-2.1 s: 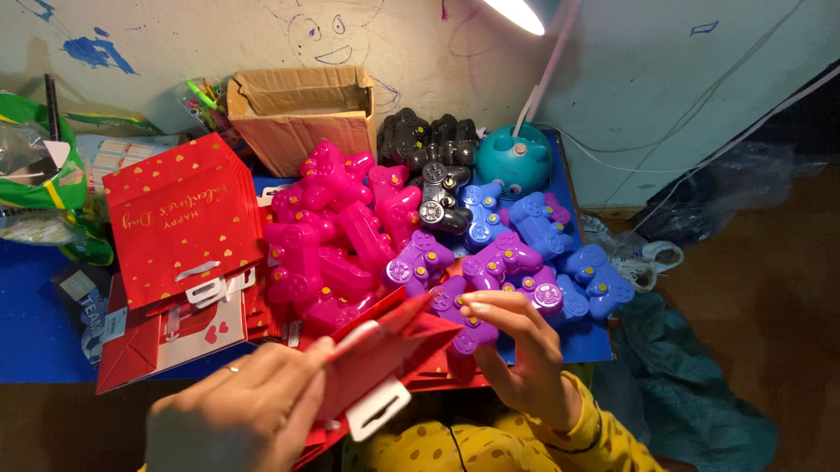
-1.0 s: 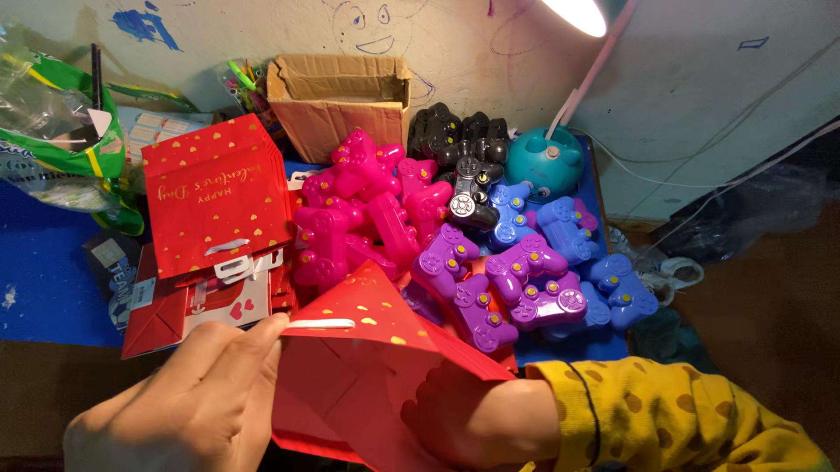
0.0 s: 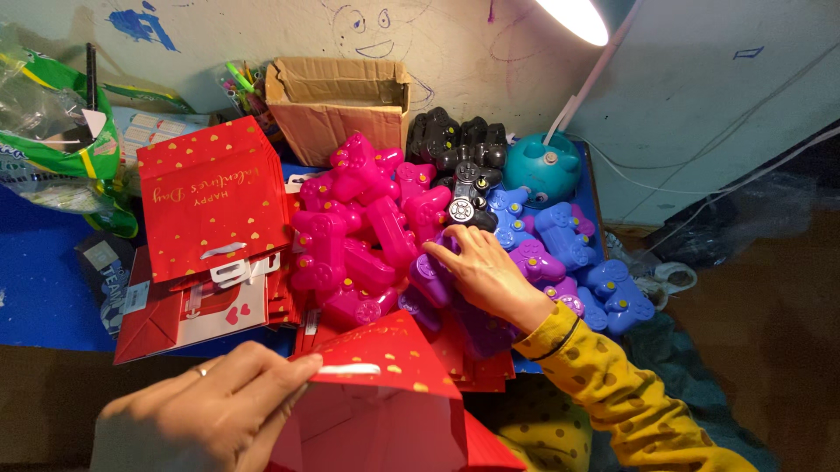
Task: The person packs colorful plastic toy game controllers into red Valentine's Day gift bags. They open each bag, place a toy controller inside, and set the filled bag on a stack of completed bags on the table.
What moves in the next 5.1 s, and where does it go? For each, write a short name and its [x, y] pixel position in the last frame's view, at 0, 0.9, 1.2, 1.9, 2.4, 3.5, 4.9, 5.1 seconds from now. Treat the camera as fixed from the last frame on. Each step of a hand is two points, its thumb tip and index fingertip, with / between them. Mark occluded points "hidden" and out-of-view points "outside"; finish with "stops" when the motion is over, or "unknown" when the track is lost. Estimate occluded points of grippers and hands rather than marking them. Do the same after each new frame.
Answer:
red Valentine's gift bag with white handles: [374, 400] [356, 415] [334, 417] [307, 383] [370, 365] [386, 367] [205, 187] [201, 190]
purple toy game controller: [436, 271] [373, 390] [331, 385] [359, 382] hidden hidden hidden hidden
left hand: [292, 388]/[304, 364] [355, 316]/[345, 306] [349, 299]/[337, 292] [303, 334]/[313, 307] [323, 417]/[332, 363] [341, 393]/[353, 359] [225, 288]/[219, 248] [262, 310]/[239, 293]
right hand: [458, 271]/[426, 244] [411, 375]/[388, 341] [366, 357]/[347, 330] outside/[460, 307] [433, 390]/[418, 319] [446, 368]/[429, 326] [447, 344]/[434, 328] [443, 347]/[428, 332]

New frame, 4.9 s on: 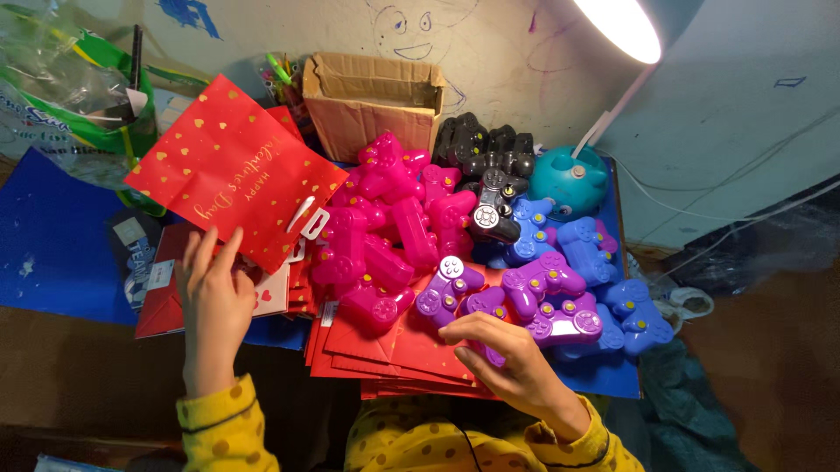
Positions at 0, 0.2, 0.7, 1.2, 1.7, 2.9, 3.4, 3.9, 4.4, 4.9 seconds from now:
white Packed with Love gift bag: [177, 288] [177, 288] [208, 288] [265, 333] hidden [397, 387] [445, 348] hidden hidden hidden
left hand: [242, 274]/[240, 235] [276, 299]/[255, 281] [249, 308]/[255, 301] [110, 382]/[95, 368] [318, 329]/[329, 322] [388, 328]/[373, 306] [422, 345]/[422, 335] [330, 341]/[331, 329] [314, 371]/[312, 353] [324, 376]/[327, 351]
right hand: [458, 350]/[446, 333] [453, 353]/[440, 337] [454, 358]/[440, 344] [450, 358]/[438, 334] [503, 341]/[547, 300] [449, 458]/[428, 435] [416, 400]/[414, 380] [471, 396]/[449, 367] [464, 281]/[458, 257] [472, 284]/[459, 259]

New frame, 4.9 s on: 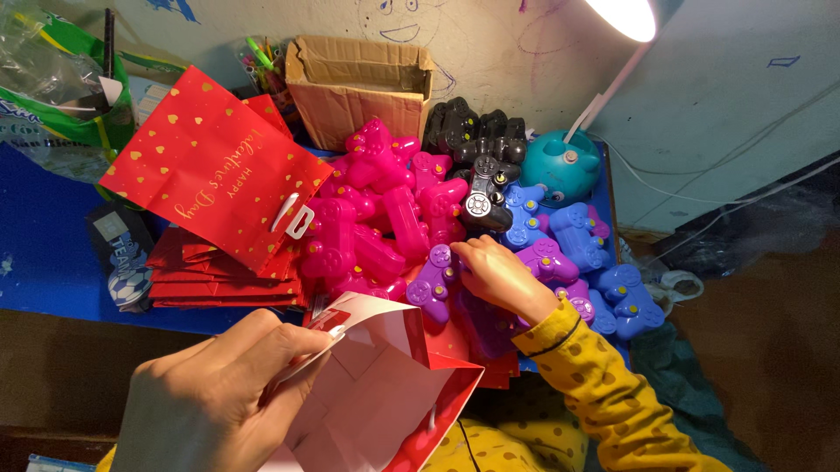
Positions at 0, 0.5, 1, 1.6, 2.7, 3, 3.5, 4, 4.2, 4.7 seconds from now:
white Packed with Love gift bag: [374, 387] [377, 381] [410, 399] [424, 356] [391, 358] [404, 320] [392, 315] [439, 339] [448, 329] [455, 330]
purple toy game controller: [434, 281] [442, 252] [437, 349] [412, 335] [406, 335] [407, 317] hidden hidden hidden hidden
left hand: [318, 368]/[320, 343] [318, 357]/[318, 337] [373, 316]/[357, 306] [397, 276]/[382, 266] outside/[311, 332] [411, 413]/[325, 327] [382, 372]/[364, 337] [403, 401]/[384, 352] [412, 367]/[416, 338] [429, 366]/[422, 328]
right hand: [466, 272]/[452, 247] [466, 252]/[463, 221] [495, 345]/[498, 288] [464, 334]/[464, 308] [452, 335]/[410, 257] [460, 302]/[456, 187] [447, 305]/[426, 273] [529, 323]/[470, 277] [504, 318]/[489, 278] [502, 307]/[478, 273]

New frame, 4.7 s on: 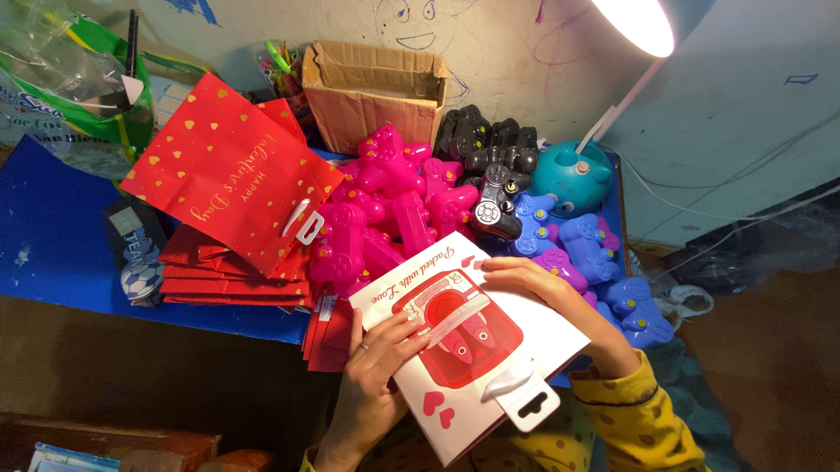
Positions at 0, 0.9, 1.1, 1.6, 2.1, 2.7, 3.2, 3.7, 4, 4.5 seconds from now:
red Valentine's gift bag with white handles: [234, 172] [234, 172] [234, 172] [234, 172] [234, 172] [234, 172] [234, 172] [234, 172] [234, 172] [252, 114]
white Packed with Love gift bag: [459, 338] [462, 337] [471, 342] [467, 363] [454, 343] [259, 172] [241, 168] [214, 163] stops
left hand: [432, 373]/[426, 335] [385, 315]/[369, 286] [378, 331]/[362, 298] [413, 336]/[376, 286] [372, 292]/[356, 296] [279, 192]/[226, 150] [310, 254]/[289, 203] [276, 232]/[258, 187] [262, 222]/[255, 199] [264, 223]/[259, 204]
right hand: [508, 316]/[484, 281] [516, 294]/[501, 246] [523, 300]/[507, 252] [543, 310]/[493, 297] [552, 294]/[493, 284] [344, 179]/[349, 141] [325, 173]/[333, 144] [297, 154]/[295, 146] [296, 128]/[290, 145] [294, 125]/[292, 167]

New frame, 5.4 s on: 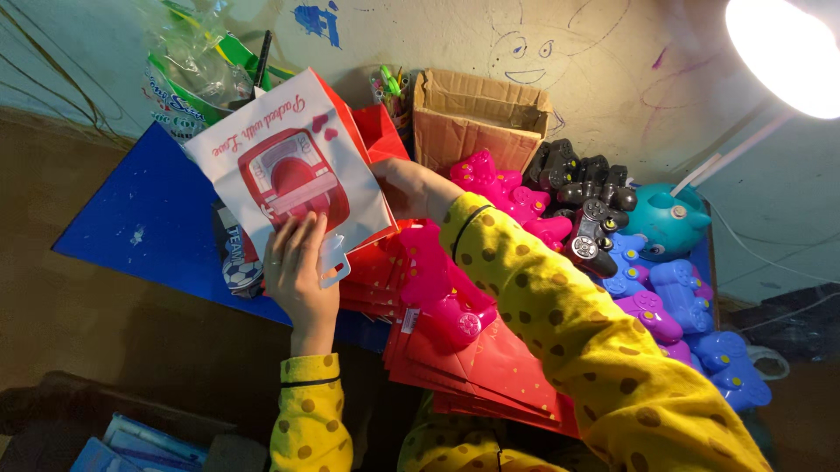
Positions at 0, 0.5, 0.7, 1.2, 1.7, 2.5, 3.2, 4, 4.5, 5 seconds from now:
red Valentine's gift bag with white handles: [378, 142] [398, 127] [302, 111] stops
white Packed with Love gift bag: [291, 177] [307, 130] [293, 131] [306, 142] [335, 174] [331, 200] stops
red Valentine's gift bag with red ribbon handles: [479, 361] [479, 361] [479, 361] [479, 361] [479, 361] [479, 361] [468, 355] [495, 358] [515, 376] [522, 382]
purple toy game controller: [648, 316] [648, 316] [648, 316] [648, 316] [648, 316] [648, 316] [631, 312] [614, 309] [642, 309] [642, 309]
purple toy game controller: hidden hidden hidden hidden hidden [552, 370] [580, 332] [576, 325] [611, 308] [611, 308]
left hand: [327, 243]/[322, 215] [318, 198]/[312, 180] [308, 185]/[301, 197] [322, 201]/[318, 199] [371, 239]/[366, 200] [482, 380]/[486, 345] [528, 411]/[504, 340] [499, 373]/[505, 347] [487, 390]/[503, 353] [473, 361]/[502, 320]
right hand: [352, 167]/[338, 178] [373, 129]/[348, 152] [348, 234]/[324, 220] [376, 276]/[366, 249] [437, 326]/[417, 281] [535, 423]/[572, 366] [582, 352]/[622, 317] [571, 357]/[612, 318] [646, 375]/[660, 351] outside/[556, 456]

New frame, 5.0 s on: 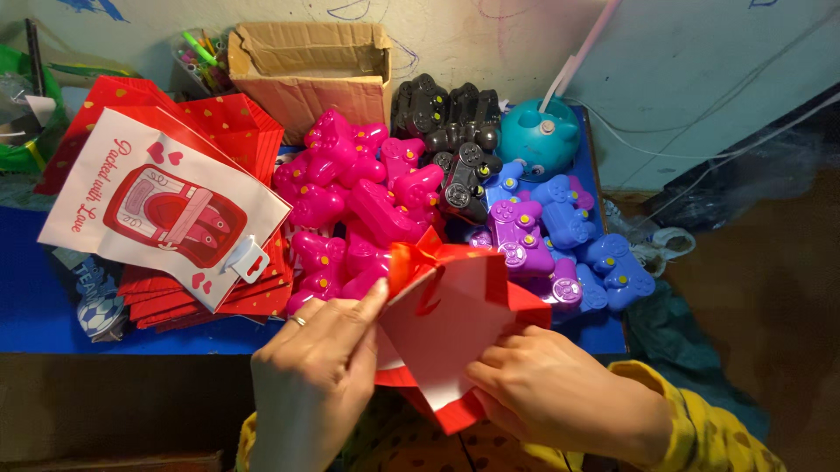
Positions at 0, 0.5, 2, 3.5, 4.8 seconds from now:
red Valentine's gift bag with red ribbon handles: [440, 328] [432, 333] [433, 323] [540, 385] [471, 340]
purple toy game controller: [518, 233] [518, 233] [466, 393] hidden [477, 347]
left hand: [371, 330]/[386, 284] [343, 317]/[356, 273] [399, 306]/[416, 272] [498, 366]/[531, 343] [423, 372]/[433, 325]
right hand: [485, 405]/[482, 384] [466, 382]/[452, 372] [529, 444]/[473, 353] [507, 418]/[481, 383] [532, 351]/[500, 266]

